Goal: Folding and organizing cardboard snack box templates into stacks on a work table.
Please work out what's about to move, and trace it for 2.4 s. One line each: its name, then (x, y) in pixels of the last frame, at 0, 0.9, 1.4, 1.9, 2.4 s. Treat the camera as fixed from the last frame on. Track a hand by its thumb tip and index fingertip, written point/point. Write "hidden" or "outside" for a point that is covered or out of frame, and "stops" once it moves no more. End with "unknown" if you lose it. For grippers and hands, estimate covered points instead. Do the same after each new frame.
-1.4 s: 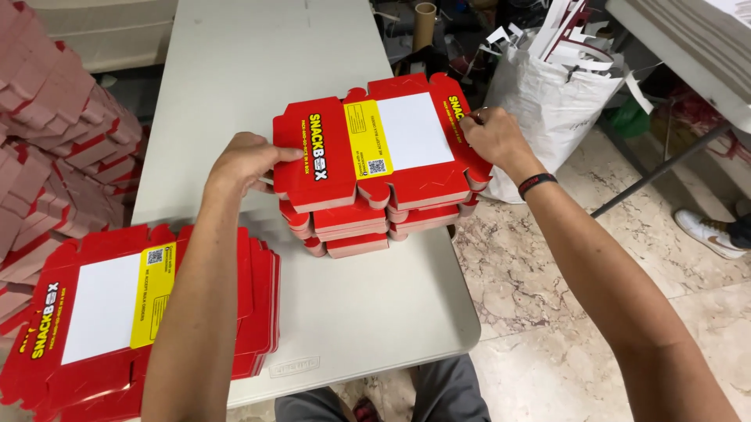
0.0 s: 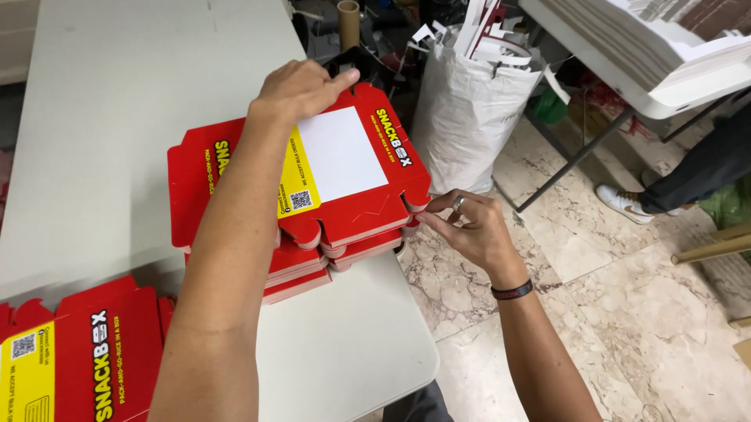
loose bundle of red snack box templates: (29, 369) (29, 369) (29, 369) (70, 398) (28, 394)
left hand: (359, 77)/(329, 110) (321, 77)/(296, 47) outside outside outside
right hand: (418, 219)/(427, 215) (427, 231)/(435, 222) (216, 388)/(241, 350) (168, 396)/(214, 344) (166, 362)/(187, 310)

